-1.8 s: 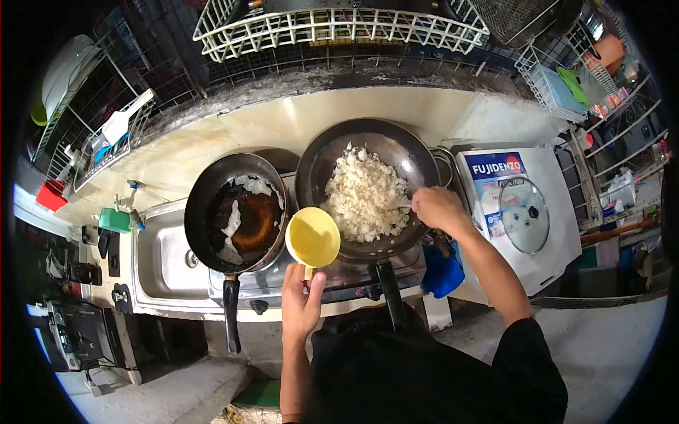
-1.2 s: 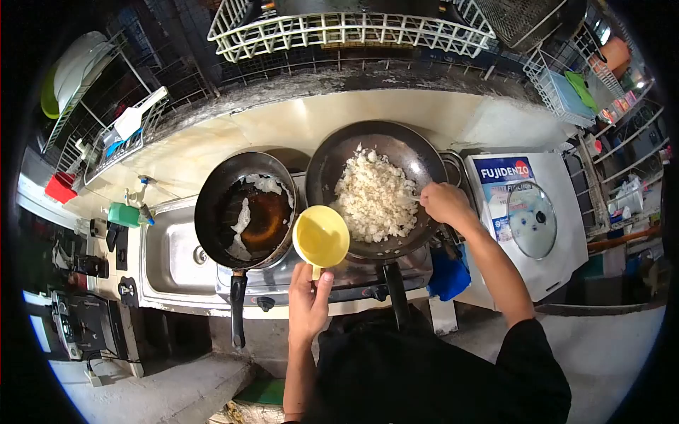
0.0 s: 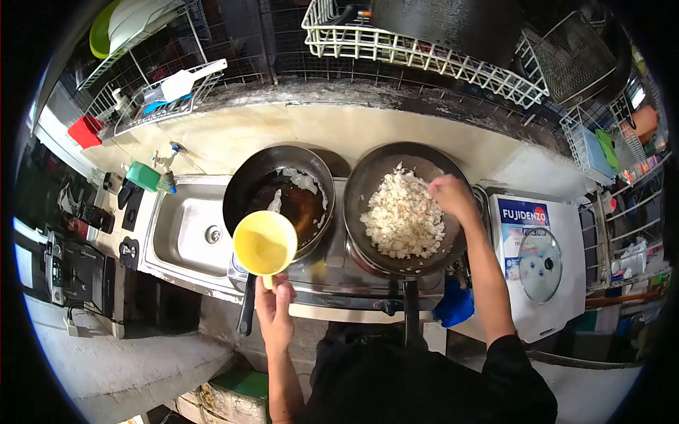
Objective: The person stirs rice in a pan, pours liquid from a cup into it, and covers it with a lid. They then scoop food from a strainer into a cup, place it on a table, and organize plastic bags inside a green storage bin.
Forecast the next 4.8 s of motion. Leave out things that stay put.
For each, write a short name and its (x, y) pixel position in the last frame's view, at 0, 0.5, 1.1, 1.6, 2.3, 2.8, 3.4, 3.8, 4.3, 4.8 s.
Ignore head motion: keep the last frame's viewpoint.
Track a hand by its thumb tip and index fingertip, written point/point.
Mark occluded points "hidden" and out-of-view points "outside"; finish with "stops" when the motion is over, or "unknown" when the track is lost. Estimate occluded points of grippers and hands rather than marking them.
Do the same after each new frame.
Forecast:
yellow plastic cup: (264, 243) (257, 256) (294, 250) (291, 251) (295, 252) (324, 236) (398, 199) (381, 212) (401, 192) (411, 215)
white plastic rice paddle: (426, 193) (413, 186) (418, 189) (417, 183) (398, 173) (415, 207) (431, 209) (443, 225) (432, 196) (428, 207)
left hand: (283, 284)/(283, 281) (283, 294)/(279, 288) (313, 292)/(309, 290) (312, 290)/(309, 286) (314, 291)/(312, 285) (329, 272)/(330, 266) (398, 212)/(386, 211) (376, 229)/(367, 229) (400, 211)/(389, 213) (416, 231)/(402, 234)
right hand: (429, 185)/(429, 187) (422, 191)/(424, 191) (423, 191)/(422, 191) (425, 186)/(424, 188) (412, 179)/(410, 179) (423, 217)/(423, 221) (441, 217)/(440, 219) (452, 225)/(452, 227) (441, 210)/(440, 210) (433, 220)/(435, 224)

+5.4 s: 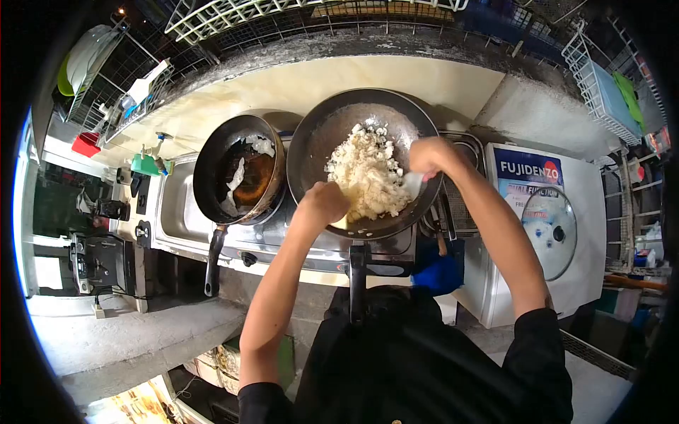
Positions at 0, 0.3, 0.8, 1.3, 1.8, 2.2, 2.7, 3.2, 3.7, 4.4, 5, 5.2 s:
yellow plastic cup: (342, 216) (347, 165) (331, 168) (340, 146) (358, 162) (362, 168) (345, 162) (337, 161) (357, 204) (342, 154) (368, 181) (347, 210)
white plastic rice paddle: (413, 183) (395, 157) (406, 145) (379, 131) (384, 139) (389, 146) (395, 155) (400, 146) (397, 178) (387, 142) (403, 166) (408, 174)
left hand: (336, 210)/(335, 205) (344, 171)/(336, 179) (333, 181)/(326, 190) (343, 157)/(331, 164) (362, 184)/(348, 186) (364, 185)/(356, 190) (351, 179)/(341, 183) (344, 178)/(335, 185) (341, 199)/(334, 203) (346, 169)/(335, 175) (364, 192)/(360, 199) (350, 190)/(341, 201)
right hand: (418, 172)/(420, 177) (409, 153)/(410, 154) (411, 150)/(410, 151) (396, 145)/(396, 145) (384, 168)/(389, 171) (385, 173)/(391, 173) (411, 150)/(414, 152) (409, 154)/(410, 155) (412, 178)/(411, 178) (402, 145)/(410, 149) (387, 179)/(390, 177) (412, 162)/(416, 164)

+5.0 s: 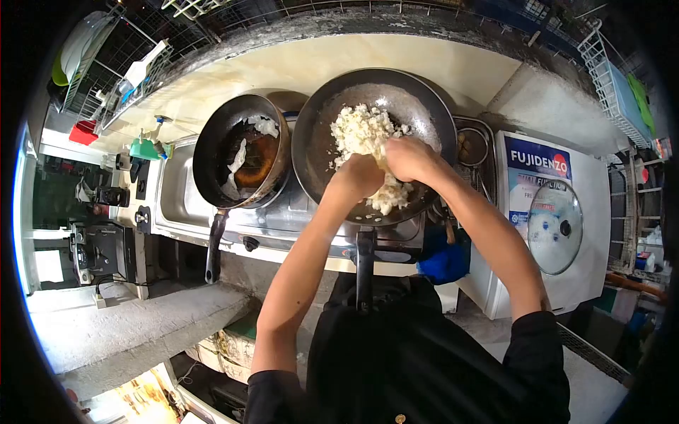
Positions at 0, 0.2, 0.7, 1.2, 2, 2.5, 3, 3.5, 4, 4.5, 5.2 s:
yellow plastic cup: (378, 164) (356, 195) (346, 137) (344, 108) (299, 173) (292, 204) (287, 216) (290, 206) (277, 200) (267, 193) (265, 193)
white plastic rice paddle: (415, 149) (420, 158) (401, 127) (388, 117) (402, 150) (384, 156) (382, 178) (408, 174) (409, 163) (345, 176) (366, 188)
left hand: (374, 176)/(368, 183) (359, 174)/(349, 184) (342, 146)/(335, 151) (345, 134)/(332, 135) (287, 192)/(294, 204) (279, 228)/(293, 241) (275, 239)/(292, 250) (278, 232)/(293, 244) (263, 225)/(278, 238) (252, 216)/(267, 232) (251, 217)/(265, 230)
right hand: (398, 163)/(401, 161) (425, 146)/(428, 148) (417, 136)/(418, 136) (410, 120)/(412, 126) (411, 152)/(421, 152) (398, 148)/(413, 148) (394, 171)/(405, 174) (421, 164)/(435, 170) (423, 154)/(437, 160) (359, 173)/(372, 184) (381, 180)/(392, 192)

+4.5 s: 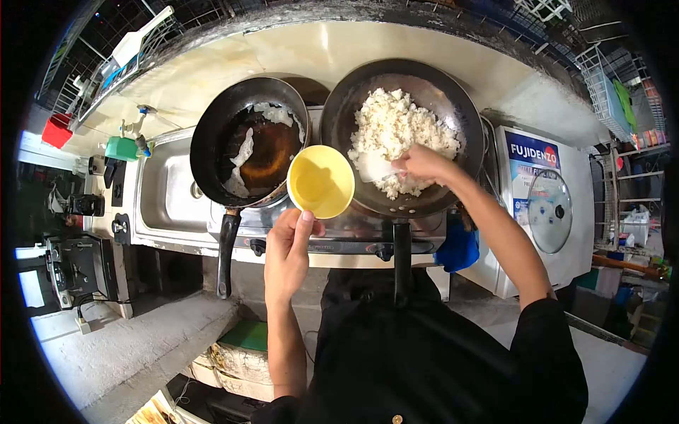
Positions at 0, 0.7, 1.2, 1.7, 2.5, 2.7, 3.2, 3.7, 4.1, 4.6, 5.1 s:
yellow plastic cup: (320, 182) (314, 184) (320, 171) (311, 178) (311, 174) (308, 174) (312, 178) (321, 182) (323, 189) (323, 195) (314, 202)
white plastic rice paddle: (377, 166) (405, 179) (417, 173) (378, 165) (382, 154) (373, 166) (372, 147) (405, 103) (419, 115) (409, 110) (415, 111)
left hand: (305, 211)/(318, 230) (299, 213)/(313, 228) (305, 202)/(316, 221) (294, 208)/(308, 214) (293, 204)/(307, 210) (289, 203)/(304, 219) (295, 208)/(307, 225) (309, 214)/(321, 229) (313, 222)/(326, 235) (313, 228)/(322, 240) (306, 235)/(312, 245)
right hand: (393, 164)/(404, 175) (421, 170)/(432, 181) (433, 169)/(439, 174) (401, 179)/(398, 176) (403, 173)/(400, 170) (397, 175)/(395, 175) (395, 154)/(393, 155) (422, 112)/(423, 122) (433, 124)/(436, 134) (427, 127)/(424, 130) (426, 126)/(425, 127)

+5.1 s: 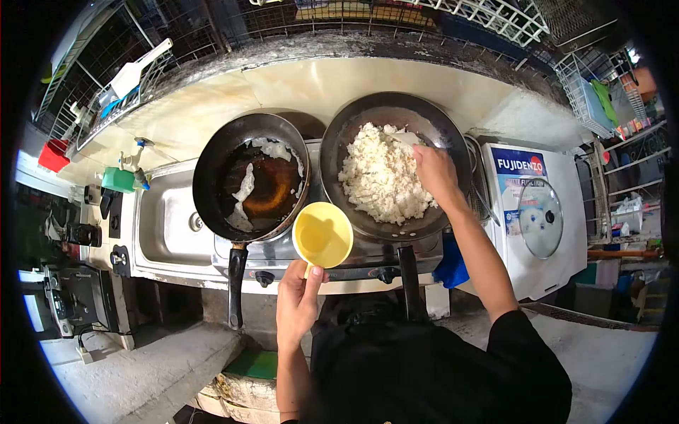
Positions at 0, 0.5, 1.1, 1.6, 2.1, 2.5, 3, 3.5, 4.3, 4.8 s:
yellow plastic cup: (323, 235) (319, 235) (318, 233) (314, 237) (305, 245) (312, 247) (328, 236) (342, 260) (417, 210) (433, 164)
white plastic rice paddle: (406, 141) (402, 143) (401, 140) (391, 138) (397, 132) (377, 148) (426, 181) (436, 187) (441, 177) (491, 183)
left hand: (317, 265)/(323, 274) (314, 267)/(319, 274) (311, 266)/(316, 271) (304, 267)/(310, 273) (297, 278)/(304, 282) (303, 278)/(307, 284) (315, 267)/(322, 274) (344, 289)/(352, 291) (419, 236)/(409, 248) (431, 169)/(417, 169)
right hand: (418, 155)/(417, 155) (414, 152)/(414, 154) (412, 151)/(411, 153) (404, 150)/(402, 152) (410, 145)/(410, 146) (395, 159)/(392, 163) (434, 185)/(434, 187) (457, 181)/(453, 181) (453, 175)/(451, 174) (510, 204)/(505, 195)

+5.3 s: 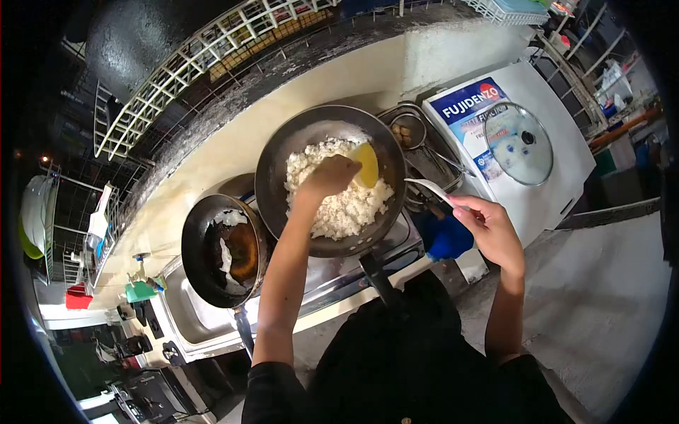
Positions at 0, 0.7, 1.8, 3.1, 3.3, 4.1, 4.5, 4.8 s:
yellow plastic cup: (362, 165) (363, 162) (371, 177) (369, 166) (369, 168) (305, 184) (298, 188) (293, 190)
white plastic rice paddle: (430, 188) (449, 187) (456, 171) (448, 177) (436, 171) (372, 188) (372, 200) (365, 187)
left hand: (363, 170)/(355, 173) (365, 168)/(350, 172) (372, 178)/(356, 188) (370, 171)/(359, 181) (370, 173)/(356, 182) (315, 202)/(309, 207) (306, 204)/(301, 207) (303, 206)/(299, 210)
right hand: (456, 211)/(451, 199) (474, 207)/(467, 199) (481, 189)/(473, 180) (475, 192)/(467, 184) (466, 184)/(459, 176) (388, 184)/(389, 185) (382, 198)/(383, 198) (376, 183)/(379, 183)

